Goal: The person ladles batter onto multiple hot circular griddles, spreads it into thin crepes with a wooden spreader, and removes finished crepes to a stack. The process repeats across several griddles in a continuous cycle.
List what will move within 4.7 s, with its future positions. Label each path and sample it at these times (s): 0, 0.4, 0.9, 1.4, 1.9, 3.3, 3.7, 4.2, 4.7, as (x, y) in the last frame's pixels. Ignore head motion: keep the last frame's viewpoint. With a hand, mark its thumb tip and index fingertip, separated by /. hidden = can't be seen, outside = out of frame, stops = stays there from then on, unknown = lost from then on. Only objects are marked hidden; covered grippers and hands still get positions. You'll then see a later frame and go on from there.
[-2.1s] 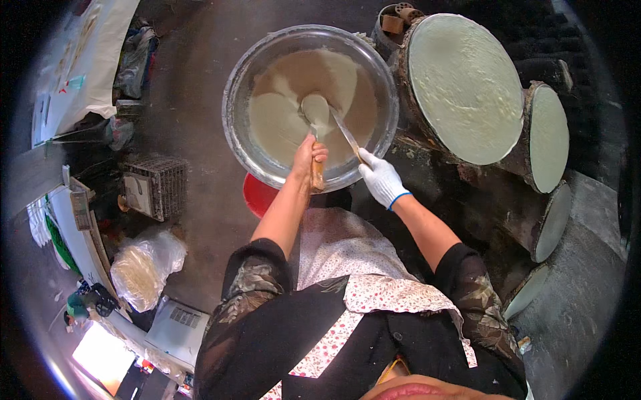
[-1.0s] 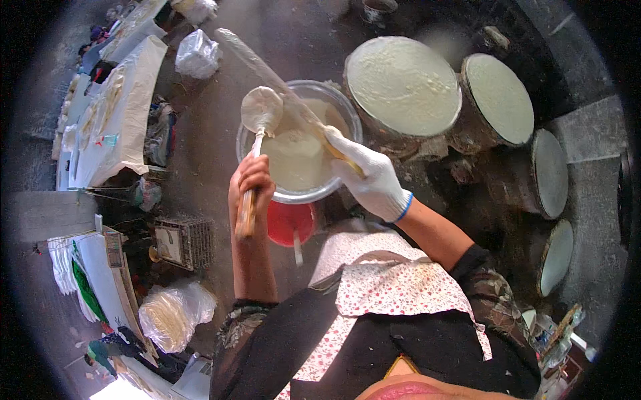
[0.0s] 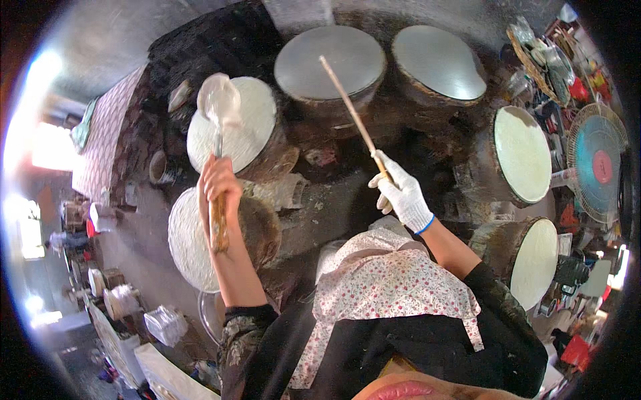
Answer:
metal ladle with wooden handle: (218, 145) (330, 58) (349, 67) (288, 4) (292, 79) (265, 91) (276, 102) (288, 107) (295, 119)
long spreader blade with wooden handle: (359, 122) (409, 91) (390, 94) (364, 69) (378, 73) (359, 53) (342, 59) (319, 67) (335, 65)
left hand: (210, 156)/(205, 174) (329, 59)/(329, 54) (341, 83)/(346, 69) (297, 23)/(289, 9) (293, 100)/(291, 82) (269, 106)/(277, 99) (282, 115)/(288, 106) (302, 119)/(303, 113) (312, 133)/(310, 124)
right hand: (382, 182)/(378, 153) (421, 143)/(420, 121) (388, 132)/(397, 122) (359, 94)/(368, 88) (366, 88)/(374, 81) (359, 76)/(359, 68) (359, 76)/(357, 68) (352, 81)/(343, 73) (358, 71)/(351, 65)

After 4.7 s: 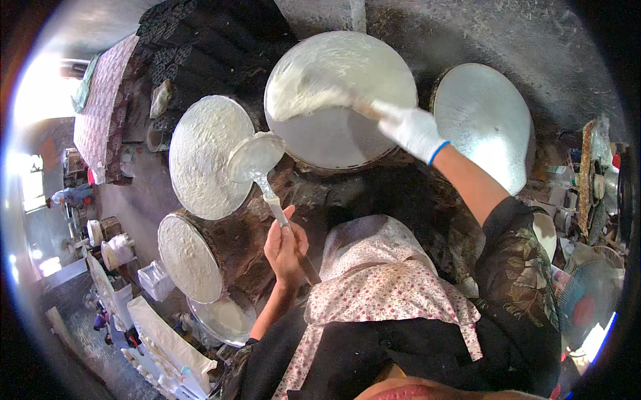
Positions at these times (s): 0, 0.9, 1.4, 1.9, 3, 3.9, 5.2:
metal ladle with wooden handle: (270, 198) (250, 167) (277, 170) (185, 192) (208, 222) (243, 204) (295, 115)
long spreader blade with wooden handle: (346, 98) (309, 93) (337, 120) (327, 132) (291, 146) (368, 158) (395, 132)
left hand: (286, 225)/(289, 206) (258, 178)/(254, 163) (287, 199)/(274, 178) (219, 220)/(205, 187) (217, 241)/(216, 214) (254, 232)/(253, 201) (287, 126)/(299, 110)
right hand: (375, 116)/(369, 100) (351, 107)/(341, 95) (383, 133)/(372, 120) (351, 194)/(352, 159) (310, 192)/(312, 169) (372, 196)/(377, 176) (383, 181)/(391, 167)

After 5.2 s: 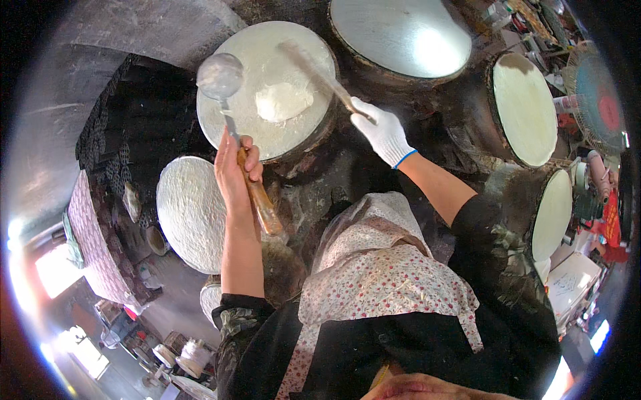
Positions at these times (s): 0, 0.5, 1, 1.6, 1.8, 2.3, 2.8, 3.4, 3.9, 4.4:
metal ladle with wooden handle: (230, 125) (269, 165) (220, 212) (231, 112) (307, 19) (435, 28) (418, 14) (349, 23) (339, 37) (327, 34)
long spreader blade with wooden handle: (325, 80) (289, 121) (324, 118) (285, 104) (323, 116) (477, 72) (463, 75) (431, 26) (454, 37) (414, 10)
left hand: (229, 138)/(232, 120) (261, 167)/(266, 161) (215, 233)/(229, 204) (208, 127)/(248, 98) (287, 22)/(315, 19) (434, 29)/(435, 30) (412, 29)/(414, 16) (350, 43)/(348, 28) (333, 65)/(334, 44) (321, 58)/(320, 39)
right hand: (348, 126)/(347, 111) (331, 150)/(325, 136) (350, 165)/(352, 147) (326, 132)/(317, 114) (366, 147)/(350, 128) (479, 127)/(479, 107) (451, 122)/(461, 112) (433, 68)/(437, 57) (451, 60)/(450, 61) (422, 50)/(424, 38)

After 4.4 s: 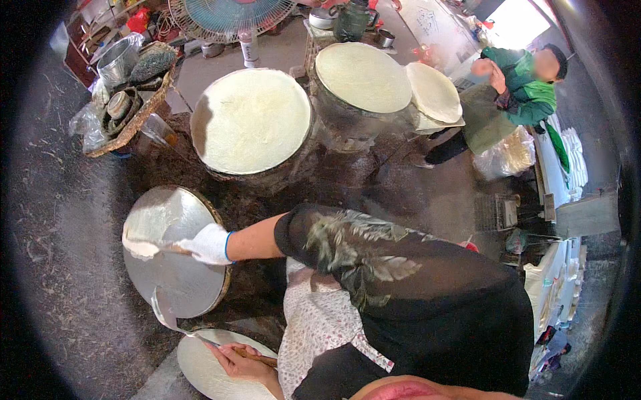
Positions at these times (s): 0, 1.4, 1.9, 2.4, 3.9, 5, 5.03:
metal ladle with wooden handle: (198, 338) (238, 309) (246, 306) (253, 309) (219, 313) (247, 301) (248, 300)
long spreader blade with wooden handle: (162, 247) (159, 235) (173, 273) (184, 267) (190, 205) (194, 203) (189, 214)
left hand: (220, 349)/(202, 342) (265, 312)/(245, 312) (273, 308)/(253, 309) (277, 309)/(257, 312) (244, 308)/(217, 311) (260, 300)/(252, 291) (263, 299)/(255, 291)
right hand: (200, 247)/(188, 239) (187, 223)/(177, 223) (199, 245)/(191, 250) (196, 242)/(190, 245) (240, 194)/(217, 185) (227, 220)/(210, 204) (226, 224)/(208, 210)

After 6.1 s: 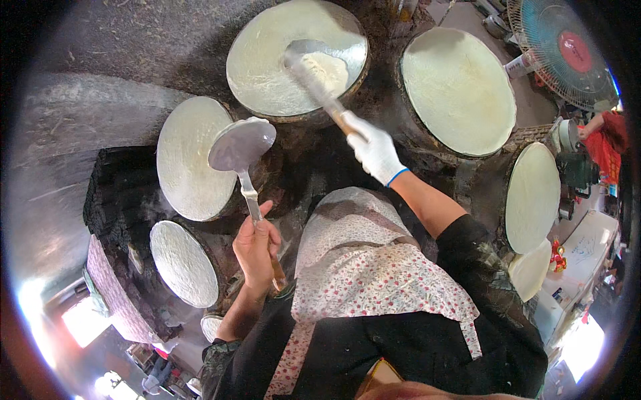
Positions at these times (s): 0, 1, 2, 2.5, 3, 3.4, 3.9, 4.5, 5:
metal ladle with wooden handle: (250, 200) (278, 197) (276, 188) (258, 191) (255, 199) (256, 198) (232, 133) (273, 117) (232, 109)
long spreader blade with wooden handle: (322, 96) (350, 51) (332, 47) (327, 62) (334, 44) (312, 65) (328, 91) (311, 99) (350, 80)
left hand: (261, 220)/(267, 204) (290, 221)/(298, 209) (283, 211)/(291, 199) (264, 211)/(274, 201) (262, 220)/(270, 209) (264, 222)/(271, 210) (231, 147)/(243, 130) (273, 115)/(281, 117) (221, 118)/(245, 106)
right hand: (359, 136)/(355, 116) (365, 87)/(361, 72) (353, 70)/(352, 62) (347, 91)/(353, 78) (352, 74)/(354, 63) (341, 93)/(342, 80) (361, 121)/(362, 105) (339, 136)/(340, 120) (363, 125)/(367, 111)

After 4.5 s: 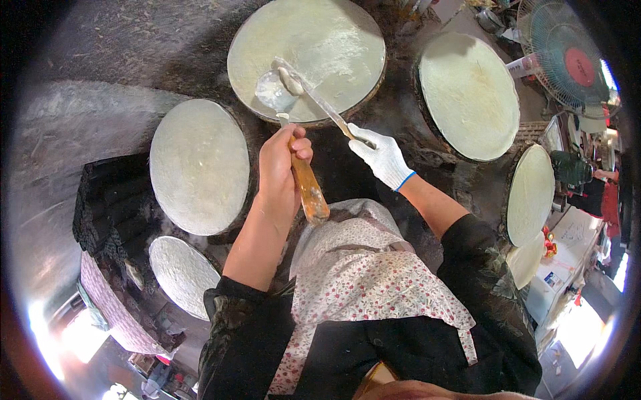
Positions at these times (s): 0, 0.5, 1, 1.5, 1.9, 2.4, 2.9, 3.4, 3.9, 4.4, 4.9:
metal ladle with wooden handle: (285, 125) (247, 121) (224, 160) (230, 160) (234, 140) (260, 113) (302, 105) (321, 120) (263, 156) (247, 172) (311, 143)
long spreader blade with wooden handle: (320, 102) (366, 85) (293, 130) (322, 93) (328, 84) (310, 103) (385, 128) (366, 141) (322, 144) (351, 86) (376, 108)
left hand: (286, 124)/(295, 125) (235, 132)/(260, 116) (215, 171)/(235, 156) (218, 176)/(239, 160) (223, 154)/(244, 140) (250, 120)/(269, 111) (299, 113)/(308, 105) (327, 128)/(332, 127) (250, 169)/(273, 154) (236, 189)/(257, 173) (299, 155)/(322, 141)
right hand: (351, 142)/(351, 125) (380, 133)/(382, 117) (325, 168)/(324, 142) (336, 129)/(330, 121) (344, 132)/(343, 105) (340, 144)/(336, 112) (387, 187)/(400, 159) (385, 202)/(389, 178) (356, 188)/(357, 165) (360, 134)/(367, 112) (388, 165)/(394, 134)

